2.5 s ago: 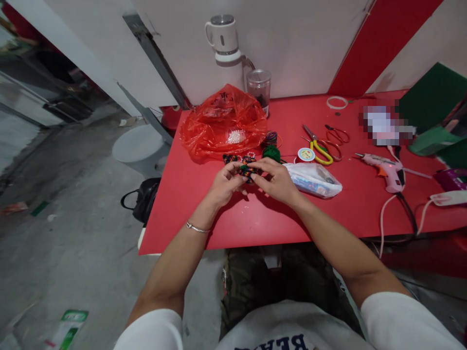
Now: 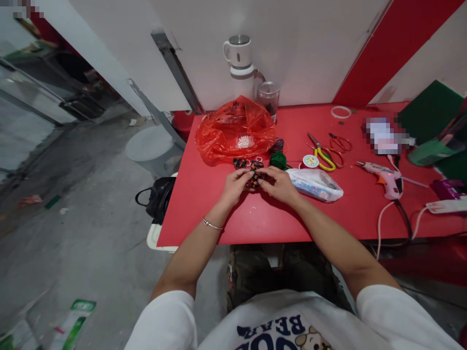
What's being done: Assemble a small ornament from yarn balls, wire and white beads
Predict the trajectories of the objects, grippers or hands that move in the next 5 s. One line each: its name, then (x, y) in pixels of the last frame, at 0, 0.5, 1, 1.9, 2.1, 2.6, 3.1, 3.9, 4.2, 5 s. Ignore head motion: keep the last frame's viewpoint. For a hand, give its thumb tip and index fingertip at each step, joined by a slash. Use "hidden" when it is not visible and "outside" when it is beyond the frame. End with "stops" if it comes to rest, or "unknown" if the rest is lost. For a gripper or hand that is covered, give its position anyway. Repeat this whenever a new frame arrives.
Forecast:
dark patterned ornament with green yarn: (253, 180) (254, 177) (254, 175) (254, 173) (255, 173) (257, 179) (259, 180) (247, 168) (240, 166) (241, 166)
white and blue plastic packet: (316, 185) (316, 185) (316, 185) (316, 185) (316, 185) (316, 185) (316, 185) (316, 185) (316, 185) (302, 186)
left hand: (257, 172)/(252, 174) (256, 173)/(253, 171) (259, 177)/(254, 170) (260, 179)/(251, 170) (261, 180)/(253, 173) (261, 186)/(258, 177) (263, 188)/(259, 178) (250, 171)/(242, 166) (243, 167)/(234, 165) (243, 169)/(236, 164)
right hand: (259, 180)/(253, 172) (260, 177)/(255, 170) (260, 176)/(255, 169) (260, 176)/(255, 169) (260, 177)/(257, 167) (262, 172)/(258, 174) (263, 171)/(261, 175) (271, 173)/(268, 174) (282, 166)/(279, 166) (310, 192)/(305, 186)

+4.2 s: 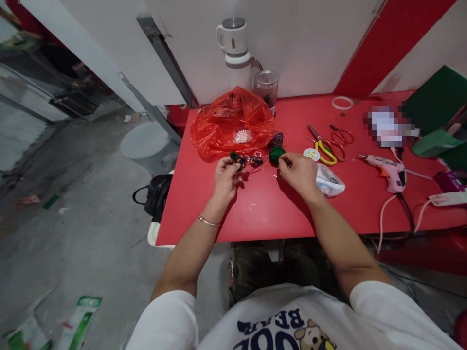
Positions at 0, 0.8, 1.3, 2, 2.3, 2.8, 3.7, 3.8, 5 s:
dark patterned ornament with green yarn: (239, 161) (240, 161) (248, 165) (257, 177) (257, 176) (256, 177) (252, 172) (252, 173) (249, 175)
yellow-handled scissors: (322, 145) (322, 145) (322, 145) (322, 145) (322, 145) (322, 145) (339, 148) (302, 185) (274, 191)
white and blue plastic packet: (326, 181) (301, 184) (305, 182) stops
left hand: (242, 163)/(232, 160) (242, 164)/(234, 160) (248, 169)/(242, 164) (257, 180)/(252, 175) (254, 178)/(253, 168) (258, 174)/(255, 168) (247, 163)/(246, 159) (246, 163)/(244, 158) (249, 169)/(246, 166)
right hand: (282, 161)/(278, 161) (311, 187)/(306, 181) (292, 165)/(289, 161) (279, 170)/(277, 166) (278, 169)/(274, 166) (292, 152)/(285, 147) (321, 153)/(334, 127) (291, 186)/(294, 160) (264, 193)/(269, 173)

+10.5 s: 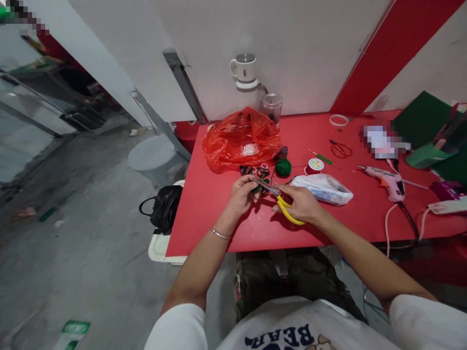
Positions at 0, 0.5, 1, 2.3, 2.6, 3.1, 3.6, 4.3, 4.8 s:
yellow-handled scissors: (282, 202) (281, 202) (280, 201) (311, 176) (299, 186) (283, 181) (280, 176) (290, 180) (285, 201)
left hand: (260, 182)/(256, 182) (260, 182)/(256, 182) (260, 182)/(255, 181) (265, 181)/(263, 181) (264, 189)/(260, 191) (262, 183)/(263, 183) (264, 177)/(255, 175) (268, 178)/(260, 176) (267, 181)/(260, 177)
right hand: (271, 207)/(271, 186) (270, 207)/(271, 185) (270, 207)/(271, 185) (301, 177)/(307, 162) (291, 188)/(295, 173) (275, 182)/(281, 166) (268, 182)/(272, 164) (276, 177)/(283, 164) (273, 203)/(277, 184)

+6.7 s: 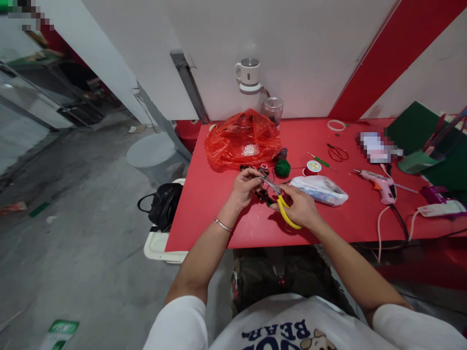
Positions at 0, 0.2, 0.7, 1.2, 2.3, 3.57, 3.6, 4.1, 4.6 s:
yellow-handled scissors: (282, 202) (281, 201) (281, 201) (281, 201) (282, 201) (327, 164) (327, 162) (300, 145) (320, 168)
red wire spool with white top: (313, 169) (313, 169) (313, 169) (313, 169) (313, 169) (313, 169) (313, 169) (296, 148) (299, 148)
right hand: (271, 204)/(275, 188) (269, 203)/(274, 189) (270, 202)/(275, 188) (270, 202)/(275, 186) (271, 204)/(275, 188) (318, 162)/(326, 155) (316, 162)/(325, 156) (294, 140)/(301, 140) (317, 169)/(317, 160)

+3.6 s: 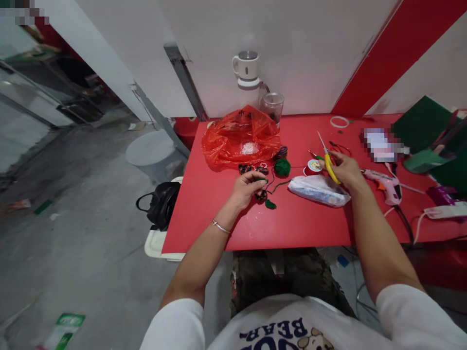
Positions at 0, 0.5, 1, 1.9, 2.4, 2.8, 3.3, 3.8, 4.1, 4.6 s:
yellow-handled scissors: (328, 161) (301, 143) (321, 167) stops
white and blue plastic packet: (320, 190) (320, 190) (320, 190) (353, 203) (358, 209) stops
red wire spool with white top: (314, 168) (297, 146) stops
left hand: (268, 182)/(263, 178) (267, 180)/(261, 178) (266, 181)/(261, 177) (267, 184)/(263, 178) (266, 181)/(261, 177) (267, 184)/(260, 180) (264, 180)/(259, 179) (257, 175)/(252, 175) (257, 176)/(252, 176) (265, 179)/(258, 178)
right hand: (318, 161)/(326, 155) (294, 138)/(302, 138) (318, 168)/(318, 159) (341, 199)/(351, 188) (303, 189)/(298, 183) (265, 188)/(263, 175) (265, 186)/(264, 176) (259, 200)/(257, 182) (260, 197)/(259, 177) (261, 192)/(264, 174)

